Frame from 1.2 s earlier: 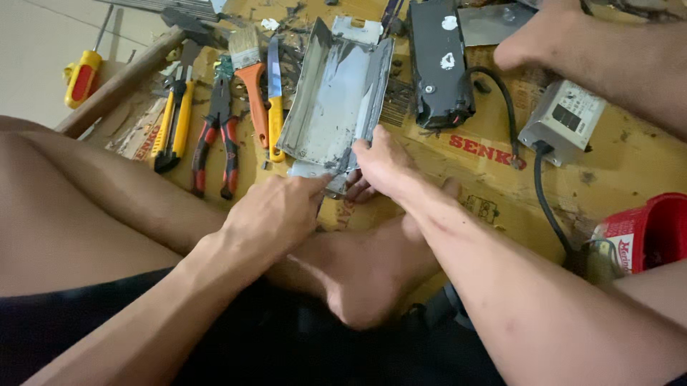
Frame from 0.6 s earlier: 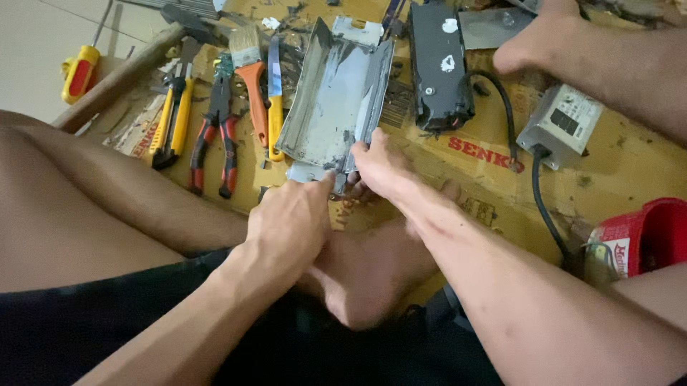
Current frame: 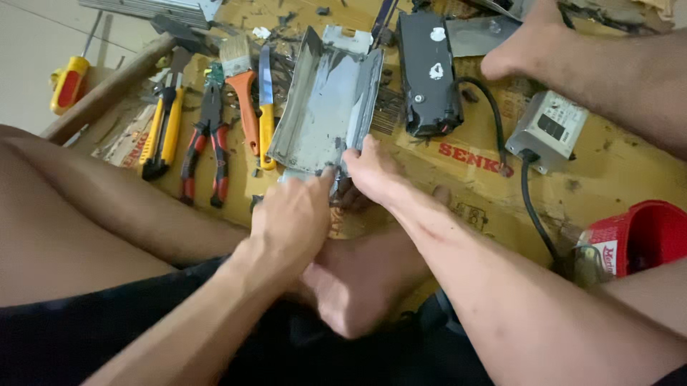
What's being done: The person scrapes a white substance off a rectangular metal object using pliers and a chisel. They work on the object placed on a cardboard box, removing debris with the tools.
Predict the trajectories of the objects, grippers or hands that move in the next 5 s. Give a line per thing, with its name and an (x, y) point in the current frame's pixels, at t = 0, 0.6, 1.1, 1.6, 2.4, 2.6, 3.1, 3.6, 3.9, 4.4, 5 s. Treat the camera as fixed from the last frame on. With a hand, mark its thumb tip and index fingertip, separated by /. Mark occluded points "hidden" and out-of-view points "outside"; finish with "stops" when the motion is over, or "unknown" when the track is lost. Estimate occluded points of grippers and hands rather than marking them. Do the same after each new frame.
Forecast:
thin metal chisel: (333, 167) (331, 172) (331, 172) (333, 167) (333, 168) (333, 169) (341, 159) (336, 156) (321, 179) (333, 169) (329, 175)
left hand: (319, 188)/(332, 181) (312, 206)/(329, 186) (315, 204)/(330, 181) (313, 199)/(333, 177) (320, 191)/(334, 176) (316, 199)/(333, 175) (325, 188)/(339, 179) (319, 178)/(332, 183) (306, 200)/(321, 196) (307, 189)/(328, 180) (306, 195)/(325, 198)
right hand: (348, 155)/(359, 154) (356, 148)/(369, 145) (354, 150)/(364, 152) (356, 147)/(367, 149) (352, 153)/(363, 153) (353, 151)/(364, 152) (352, 141)/(356, 136) (351, 150)/(354, 152) (351, 155)/(355, 156) (346, 151)/(358, 155) (348, 145)/(362, 149)

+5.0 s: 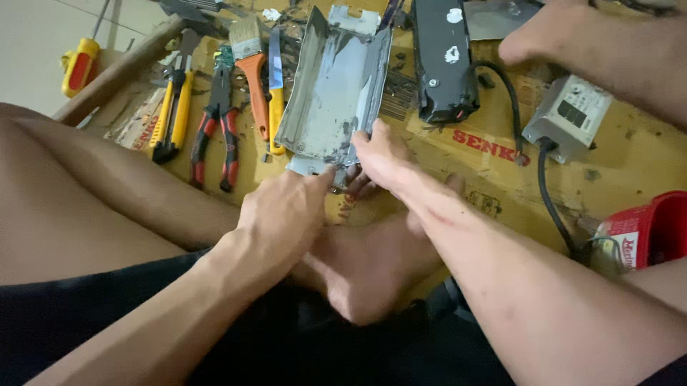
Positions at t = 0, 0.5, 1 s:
left hand: (311, 186)/(330, 189) (312, 185)/(335, 171) (315, 194)/(332, 174)

